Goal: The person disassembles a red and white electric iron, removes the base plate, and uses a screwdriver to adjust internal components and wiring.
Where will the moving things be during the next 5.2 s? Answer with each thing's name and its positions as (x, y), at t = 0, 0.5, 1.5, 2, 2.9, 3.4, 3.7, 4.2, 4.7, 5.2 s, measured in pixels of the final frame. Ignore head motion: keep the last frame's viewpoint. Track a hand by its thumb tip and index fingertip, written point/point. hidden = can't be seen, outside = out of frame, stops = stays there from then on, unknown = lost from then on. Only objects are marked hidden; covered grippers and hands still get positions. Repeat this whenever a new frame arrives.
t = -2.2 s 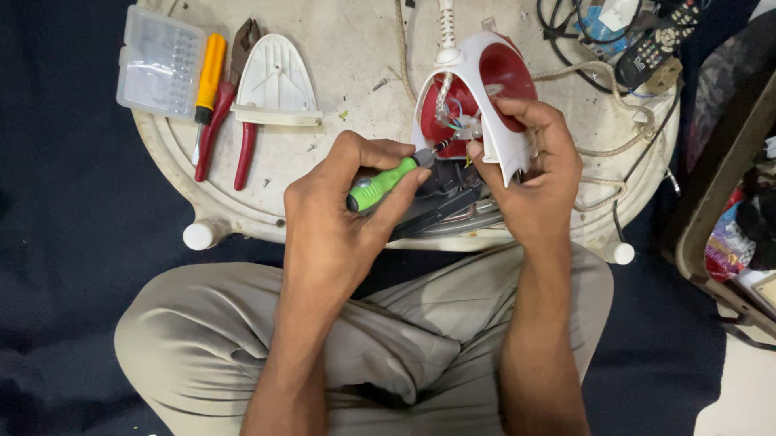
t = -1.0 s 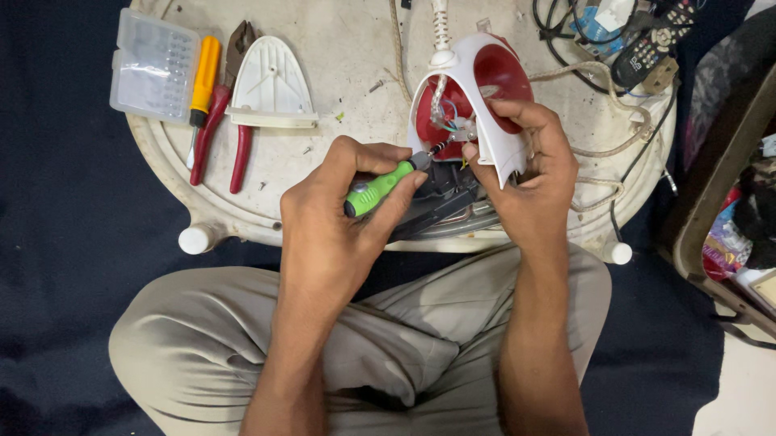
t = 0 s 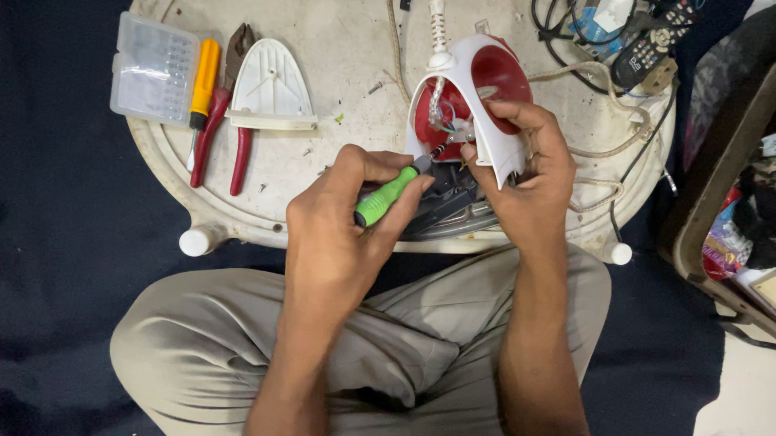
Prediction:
left hand: (421, 181)/(386, 176) (419, 181)/(385, 170) (417, 180)/(384, 169) (416, 179)/(382, 168) (416, 180)/(380, 168) (417, 182)/(381, 171) (417, 181)/(380, 172) (423, 182)/(389, 177) (420, 188)/(381, 193) (421, 194)/(378, 203)

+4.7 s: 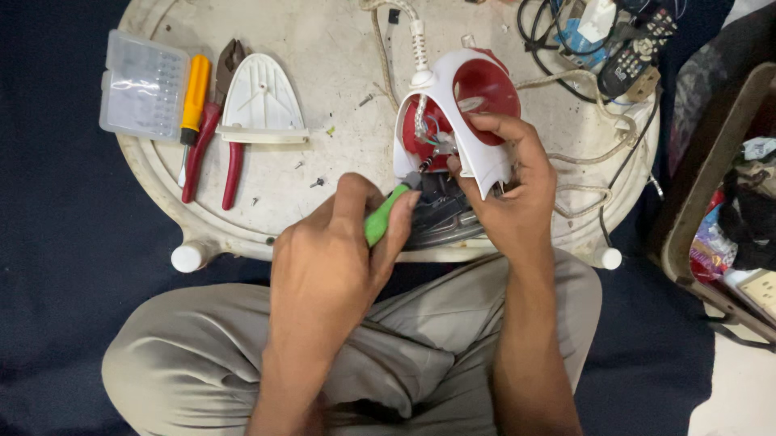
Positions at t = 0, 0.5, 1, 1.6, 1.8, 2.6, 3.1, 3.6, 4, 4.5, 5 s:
left hand: (409, 201)/(371, 207) (410, 207)/(368, 216) (401, 207)/(372, 213) (399, 205)/(377, 218) (398, 207)/(390, 193) (401, 197)/(380, 209) (400, 198)/(381, 211) (409, 194)/(388, 209) (403, 189)/(387, 189) (399, 189)/(385, 194) (409, 202)/(371, 177)
right hand: (452, 164)/(477, 122) (452, 161)/(477, 124) (450, 159)/(477, 123) (450, 160)/(478, 121) (452, 158)/(478, 122) (451, 157)/(478, 121) (452, 153)/(480, 120) (457, 154)/(483, 117) (441, 161)/(473, 107) (450, 145)/(474, 107) (441, 149)/(466, 111)

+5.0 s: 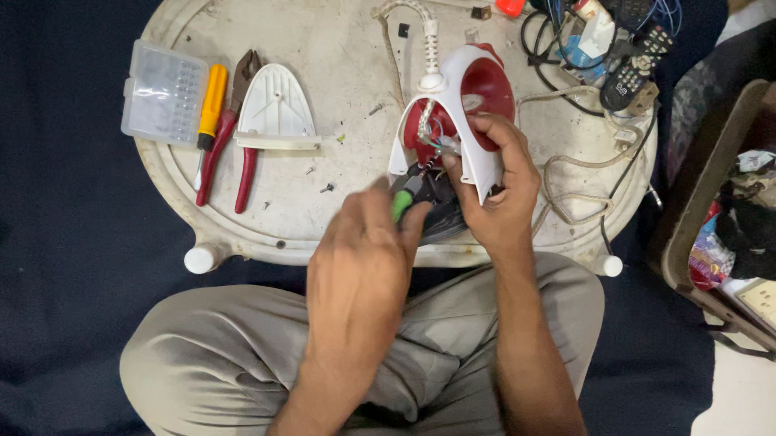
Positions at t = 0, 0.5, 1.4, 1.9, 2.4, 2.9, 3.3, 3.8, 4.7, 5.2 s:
green-handled screwdriver: (403, 201) (420, 189) (402, 207) (398, 213) (419, 192) (398, 209) (401, 206) (415, 192) stops
left hand: (423, 204)/(387, 181) (422, 209)/(406, 205) (417, 199)/(392, 222) (416, 193)/(398, 200) (419, 206)/(397, 208) (421, 196)/(409, 204) (422, 192)/(404, 197) (424, 189)/(409, 195) (419, 195)/(405, 196) (425, 196)/(401, 183)

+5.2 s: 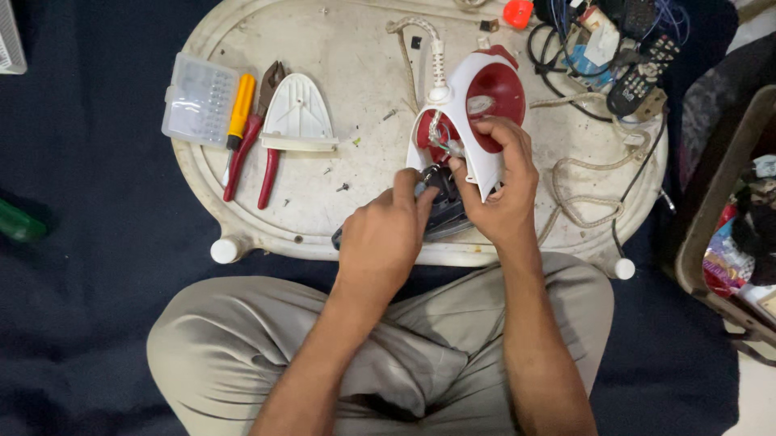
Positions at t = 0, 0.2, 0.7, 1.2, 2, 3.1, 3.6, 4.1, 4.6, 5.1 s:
green-handled screwdriver: (420, 190) (413, 198) (391, 191) (373, 177) (343, 225) stops
red and white iron housing with cord: (468, 116) (467, 114) (472, 116) (469, 120) (475, 118) (515, 121) (541, 124) (521, 137) (502, 165) (512, 215)
black plastic iron base cover: (441, 208) (441, 208) (441, 208) (441, 208) (429, 201) (430, 184) (423, 151) (388, 146) (407, 141) (435, 158)
metal iron soleplate with heating element: (445, 230) (445, 230) (445, 230) (445, 230) (447, 228) (452, 215) (430, 198) hidden hidden hidden
left hand: (432, 194)/(411, 183) (430, 194)/(413, 183) (408, 185)/(393, 173) (372, 186)/(364, 168) (423, 237)/(406, 178) (444, 225)/(450, 158) (441, 195)/(353, 132) (382, 149)/(301, 110) (398, 148)/(366, 119) (420, 160)/(413, 130)
right hand: (455, 161)/(481, 124) (454, 163)/(481, 122) (462, 155)/(483, 115) (461, 158)/(484, 121) (465, 157)/(490, 121) (488, 169)/(486, 154) (494, 163)/(478, 150) (466, 174)/(439, 156) (412, 255)/(389, 245) (450, 164)/(465, 124)

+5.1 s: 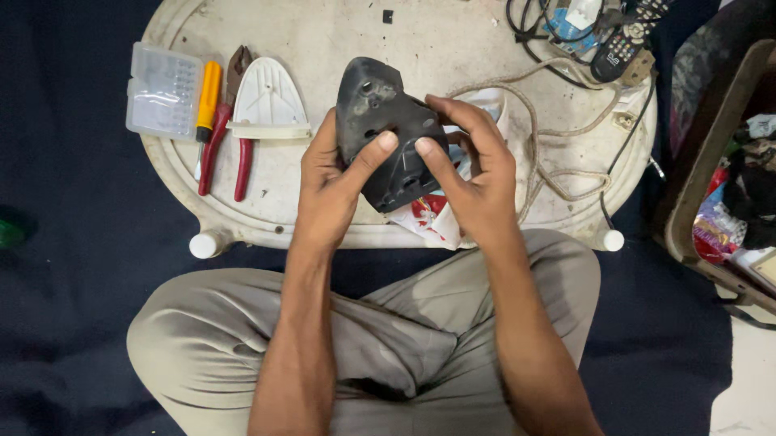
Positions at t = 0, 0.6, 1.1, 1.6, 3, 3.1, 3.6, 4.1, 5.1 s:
red and white iron housing with cord: (458, 182) (458, 182) (458, 182) (441, 220) (430, 237) (431, 235) (455, 214) (445, 225) (437, 231)
black plastic iron base cover: (384, 136) (403, 141) (420, 172) (392, 178) (410, 108) (381, 116) (342, 147) (404, 97) (425, 92)
metal iron soleplate with heating element: hidden (443, 129) (428, 110) (421, 93) (456, 96) (441, 86) (478, 72) (463, 82) (476, 81)
left hand: (390, 142)/(381, 111) (407, 148)/(387, 98) (408, 196)/(399, 147) (385, 194)/(326, 121) (465, 167)/(346, 61) (451, 164)/(320, 73) (446, 193)/(293, 78) (481, 161)/(333, 56) (485, 161)/(359, 61)
right hand: (422, 144)/(435, 100) (451, 128)/(435, 111) (474, 109)/(474, 100) (481, 100)/(475, 91) (477, 117)/(475, 111) (480, 121)/(480, 113) (537, 104)/(538, 105) (496, 122)/(500, 118) (491, 111)/(491, 105)

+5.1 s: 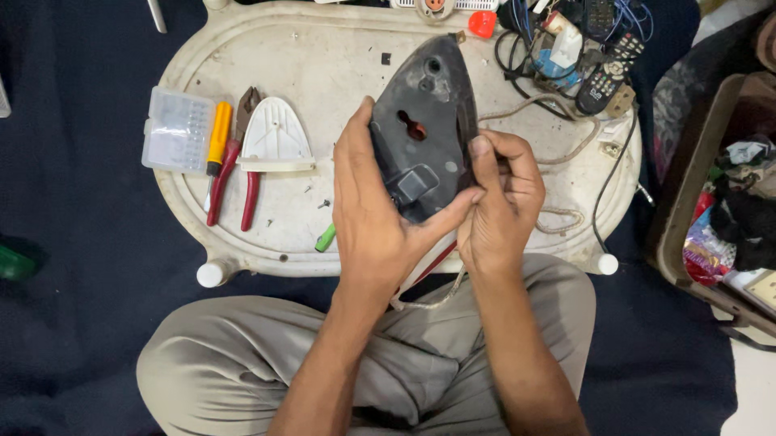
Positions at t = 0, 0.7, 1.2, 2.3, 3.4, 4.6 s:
red and white iron housing with cord: (434, 259) (430, 249) (430, 249) (442, 149) (441, 143) (434, 171)
black plastic iron base cover: (421, 131) (396, 118) (373, 124) (386, 215) (435, 235) (547, 122)
metal iron soleplate with heating element: (467, 121) (455, 106) (454, 112) (575, 124) (551, 138) (495, 77)
left hand: (477, 192)/(361, 107) (457, 176)/(363, 108) (461, 189)/(359, 128) (484, 219)/(396, 96) (448, 201)/(400, 114) (480, 215)/(425, 136)
right hand: (482, 146)/(481, 140) (490, 147)/(492, 134) (468, 169)/(459, 154) (521, 187)/(527, 153) (511, 191)/(528, 164) (622, 155)/(565, 108)

